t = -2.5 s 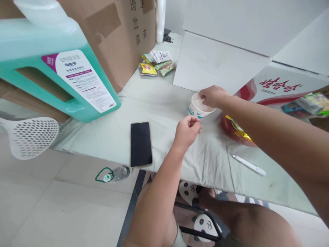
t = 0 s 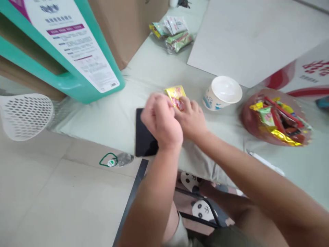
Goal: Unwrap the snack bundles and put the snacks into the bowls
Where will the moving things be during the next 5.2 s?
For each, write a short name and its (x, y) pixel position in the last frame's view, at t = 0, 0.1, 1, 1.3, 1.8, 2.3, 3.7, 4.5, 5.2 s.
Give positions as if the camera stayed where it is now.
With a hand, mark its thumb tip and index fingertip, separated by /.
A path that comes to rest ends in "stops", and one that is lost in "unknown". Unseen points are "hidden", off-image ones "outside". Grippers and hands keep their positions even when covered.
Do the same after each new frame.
yellow and brown snack packets: (176, 97) (187, 117) outside outside (273, 174) (268, 167) (266, 170) stops
clear plastic wrap: (175, 98) (186, 118) outside outside (275, 177) (271, 170) stops
white utility knife: (266, 163) (266, 163) (266, 163) (266, 163) (266, 163) (282, 171) (275, 193) (270, 201) (327, 205)
left hand: (158, 94)/(166, 113) (154, 94)/(163, 114) outside outside/(279, 228) (274, 183)/(256, 155) (252, 168)/(260, 154) (250, 171)/(261, 156) (250, 170)/(258, 154) (252, 169)/(258, 154)
right hand: (174, 118)/(171, 111) (183, 140)/(180, 132) (296, 243)/(296, 218) (299, 243)/(283, 219) (297, 207)/(294, 200) (282, 180)/(273, 174) (267, 195)/(251, 195) (260, 202)/(243, 205) (303, 205)/(281, 188)

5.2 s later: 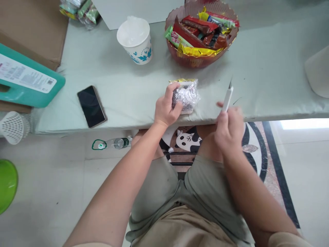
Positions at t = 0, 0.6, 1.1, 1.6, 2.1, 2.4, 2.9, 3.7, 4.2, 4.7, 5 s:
clear plastic wrap: (187, 96) (187, 98) (193, 96) (196, 86) (194, 92) (191, 98) (193, 97) (191, 95) (191, 95) (193, 95) (200, 99)
white utility knife: (227, 100) (228, 92) stops
left hand: (179, 103)/(180, 86) (183, 100)/(177, 76) (188, 104)/(179, 76) (188, 104)/(180, 79) (183, 97)/(188, 91) (184, 97)/(186, 90) (179, 100)/(185, 86) (180, 101)/(184, 88) (180, 102)/(184, 90) stops
right hand: (219, 112)/(212, 108) (198, 106)/(194, 97) (206, 78)/(207, 80) (223, 71)/(228, 65) (201, 109)/(199, 109) (203, 130)/(202, 131) (199, 114)/(199, 112) (193, 106)/(197, 109) (190, 114)/(195, 122) (202, 110)/(202, 117) (224, 108)/(227, 115)

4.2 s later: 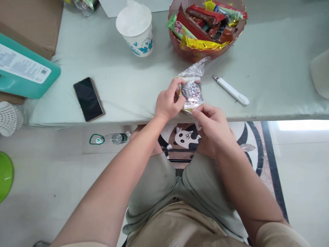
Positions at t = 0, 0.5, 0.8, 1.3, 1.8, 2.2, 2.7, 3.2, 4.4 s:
yellow and brown snack packets: (191, 93) (192, 93) (192, 94) (195, 94) (195, 93) (192, 90) (187, 92) (188, 94) (181, 96)
clear plastic wrap: (193, 91) (195, 92) (202, 96) (206, 98) (198, 89) (183, 86) (185, 87) (187, 91) (175, 98)
left hand: (181, 98)/(186, 86) (181, 100)/(186, 87) (181, 100)/(186, 87) (179, 98)/(184, 84) (191, 75)/(190, 76) (158, 61)/(162, 60) (166, 97)/(170, 101) (186, 114)/(195, 101) (162, 88)/(164, 78)
right hand: (191, 111)/(196, 119) (203, 107)/(203, 115) (226, 106)/(229, 113) (239, 100)/(234, 97) (209, 99)/(206, 94) (205, 101)/(202, 92) (197, 105)/(199, 93) (197, 106)/(200, 92) (182, 98)/(194, 86)

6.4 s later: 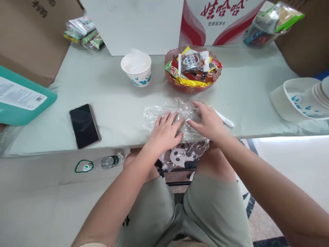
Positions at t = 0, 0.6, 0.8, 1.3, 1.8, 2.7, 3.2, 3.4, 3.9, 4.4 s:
clear plastic wrap: (177, 132) (179, 137) (182, 137) (185, 133) (187, 140) (199, 158) (200, 156) (199, 153) (205, 155) (208, 155)
left hand: (181, 131)/(184, 119) (168, 133)/(166, 109) (170, 118)/(170, 121) (162, 129)/(161, 133) (157, 135)/(152, 128) (147, 128)/(144, 128) (160, 140)/(151, 118) (152, 141)/(153, 126) (166, 150)/(152, 135) (166, 160)/(167, 153)
right hand: (190, 119)/(191, 105) (205, 117)/(198, 118) (210, 117)/(201, 114) (196, 140)/(193, 142) (218, 137)/(215, 135) (222, 152)/(228, 151) (231, 143)/(232, 143) (228, 142)/(232, 139) (226, 139)/(231, 136) (230, 139)/(235, 135)

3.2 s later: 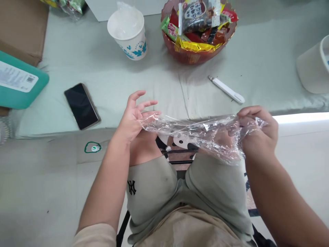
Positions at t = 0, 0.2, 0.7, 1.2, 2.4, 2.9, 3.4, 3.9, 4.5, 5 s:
clear plastic wrap: (200, 133) (200, 129) (206, 132) (209, 132) (201, 126) (201, 128) (194, 122) (181, 122) (176, 121) (191, 122)
left hand: (157, 117)/(147, 94) (146, 116)/(149, 102) (163, 127)/(149, 114) (165, 138)/(166, 132) (165, 134)/(167, 121) (157, 126)/(159, 124) (140, 119)/(142, 123) (146, 107)/(136, 103) (165, 116)/(168, 102) (187, 130)/(180, 128)
right hand: (237, 118)/(238, 118) (233, 118)/(238, 115) (231, 115)/(238, 111) (236, 114)/(242, 110) (233, 110)/(236, 112) (228, 111)/(233, 111) (239, 122)/(240, 118) (218, 127)/(228, 123) (174, 142)/(175, 140) (192, 131)/(194, 134)

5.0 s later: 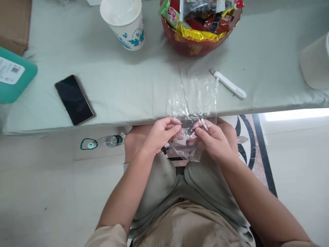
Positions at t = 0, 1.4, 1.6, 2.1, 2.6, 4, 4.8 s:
clear plastic wrap: (191, 118) (185, 140) (183, 139) (185, 141) (189, 138) (137, 57) (122, 14)
left hand: (187, 126)/(180, 125) (178, 141)/(176, 135) (171, 133)/(171, 134) (169, 135)/(170, 136) (174, 134)/(174, 128) (132, 57)/(134, 65) (101, 34)/(115, 52)
right hand: (192, 127)/(194, 130) (188, 136)/(188, 135) (189, 134)/(189, 134) (196, 139)/(195, 143) (209, 131)/(212, 131) (142, 65)/(156, 55) outside/(124, 4)

